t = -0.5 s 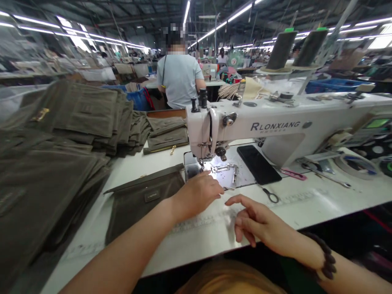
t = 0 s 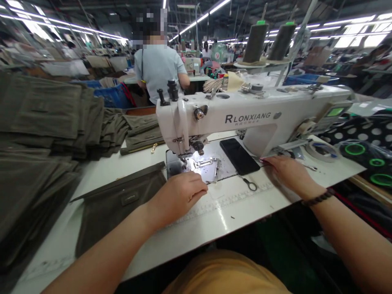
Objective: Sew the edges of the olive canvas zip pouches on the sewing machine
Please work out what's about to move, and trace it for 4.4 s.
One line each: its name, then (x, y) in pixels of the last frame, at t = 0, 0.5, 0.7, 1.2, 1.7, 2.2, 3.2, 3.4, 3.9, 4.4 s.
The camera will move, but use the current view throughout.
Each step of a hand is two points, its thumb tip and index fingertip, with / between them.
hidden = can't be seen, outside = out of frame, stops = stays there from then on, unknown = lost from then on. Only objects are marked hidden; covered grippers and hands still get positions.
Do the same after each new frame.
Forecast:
pink thread snips: (267, 163) (275, 167) (244, 202) (231, 213) (233, 199) (229, 202) (237, 187) (228, 193) (217, 198) (272, 165)
dark sewing thread: (207, 190) (212, 197) (213, 197) (213, 197) (211, 196) (211, 197) (210, 194) (212, 194) (215, 196) (195, 182)
left hand: (206, 190)/(205, 195) (210, 199)/(210, 203) (212, 199)/(212, 203) (212, 198)/(211, 203) (209, 197)/(209, 202) (210, 198)/(208, 204) (209, 195)/(208, 200) (211, 195)/(211, 199) (214, 197)/(212, 201) (193, 182)/(194, 188)
right hand: (275, 163)/(266, 159) (281, 172)/(272, 165) (246, 203)/(238, 194) (231, 219)/(227, 220) (234, 204)/(232, 205) (231, 206)/(233, 210) (235, 193)/(239, 195) (225, 197)/(230, 202) (214, 202)/(224, 202) (269, 168)/(267, 167)

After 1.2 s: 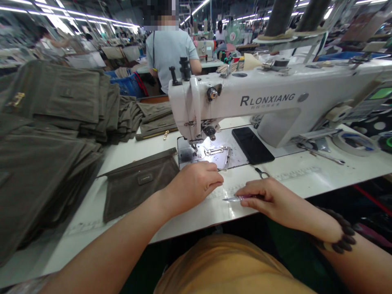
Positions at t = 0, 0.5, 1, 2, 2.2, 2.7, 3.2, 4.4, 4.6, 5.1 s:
pink thread snips: (241, 198) (243, 184) (239, 187) (249, 173) (238, 178) (226, 183) (289, 154) (287, 151) stops
dark sewing thread: (222, 181) (220, 181) (220, 182) (220, 179) (222, 179) (225, 181) (204, 168) (197, 153) stops
left hand: (222, 182)/(220, 187) (219, 182)/(218, 186) (220, 183)/(217, 188) (219, 180)/(217, 185) (221, 180)/(220, 184) (224, 182)/(221, 186) (203, 167)/(204, 173) (195, 154)/(197, 155) stops
right hand: (240, 203)/(236, 205) (244, 190)/(242, 191) (241, 192)/(243, 196) (245, 180)/(249, 183) (235, 182)/(240, 188) (223, 187)/(234, 188) (285, 158)/(282, 157) (206, 159)/(205, 160) (196, 151)/(199, 155) (189, 152)/(199, 156)

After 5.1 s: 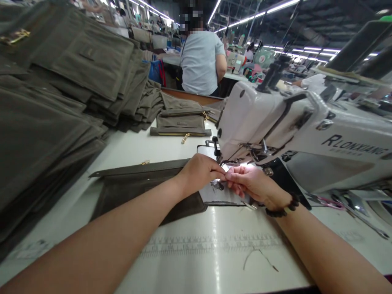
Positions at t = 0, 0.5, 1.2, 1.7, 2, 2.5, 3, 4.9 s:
dark sewing thread: (225, 174) (222, 170) (219, 169) (218, 167) (218, 165) (218, 161) (219, 160) hidden
left hand: (224, 177)/(228, 176) (219, 171)/(221, 173) (216, 168)/(217, 170) (214, 168)/(217, 171) (214, 169)/(217, 171) (213, 167)/(215, 168) (212, 166)/(214, 169) unknown
right hand: (223, 175)/(229, 181) (221, 172)/(229, 183) (229, 167)/(235, 176) (228, 165)/(238, 177) (230, 167)/(239, 178) stops

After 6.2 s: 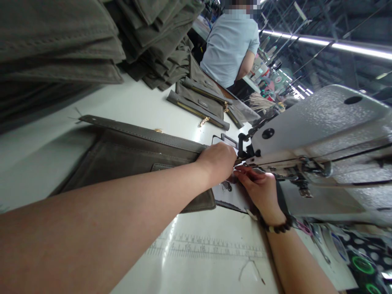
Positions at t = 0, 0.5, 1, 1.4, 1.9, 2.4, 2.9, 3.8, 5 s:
olive canvas zip pouch: (140, 163) (140, 163) (155, 177) (167, 191) (192, 202) (201, 176) (209, 181) (206, 181) (206, 177)
dark sewing thread: (236, 167) (249, 178) hidden hidden hidden hidden hidden hidden hidden
right hand: (236, 173)/(234, 171) (253, 185)/(252, 188) (298, 288)/(283, 281) (259, 232)/(245, 223) (256, 238)/(237, 222) (245, 217)/(233, 208) (252, 226)/(240, 221) (246, 232)/(232, 223) (250, 223)/(234, 215)

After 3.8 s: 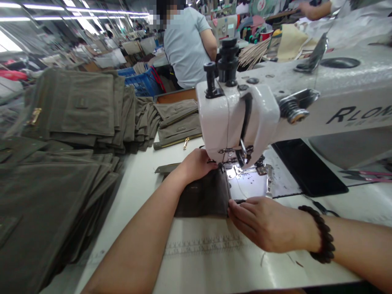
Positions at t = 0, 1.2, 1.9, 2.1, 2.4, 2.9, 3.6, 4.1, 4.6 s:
olive canvas zip pouch: (200, 193) (198, 190) (201, 190) (202, 188) (202, 189) (201, 188) (201, 186) (189, 181) (191, 183)
metal swing-away seam guide: (267, 175) (267, 175) (267, 175) (267, 175) (267, 175) (267, 175) (267, 175) (262, 178) (252, 172)
right hand: (239, 225)/(233, 219) (238, 216)/(232, 211) (257, 152)/(278, 164) (258, 152)/(278, 164) (258, 152)/(278, 164) (253, 161)/(266, 172) (229, 200)/(224, 190) (264, 200)/(263, 191) (238, 205)/(240, 198)

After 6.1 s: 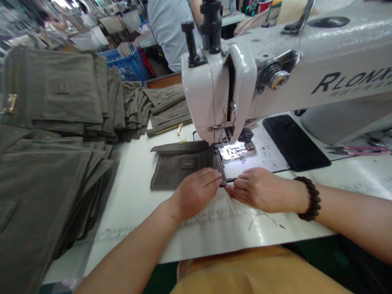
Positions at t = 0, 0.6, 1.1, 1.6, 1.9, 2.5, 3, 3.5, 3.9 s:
olive canvas zip pouch: (185, 166) (186, 167) (185, 166) (184, 165) (184, 165) (184, 160) (181, 150) (179, 145) (179, 145)
left hand: (218, 185)/(223, 182) (220, 187)/(225, 183) (220, 189)/(224, 184) (219, 187)/(223, 185) (218, 188)/(223, 186) (217, 179)/(223, 178) (214, 165)/(218, 164) (213, 153)/(214, 156) (212, 152)/(214, 154)
right hand: (234, 196)/(231, 192) (234, 195)/(233, 192) (234, 196)/(231, 186) (233, 190)/(227, 186) (234, 194)/(227, 188) (234, 187)/(226, 180) (228, 172)/(222, 165) stops

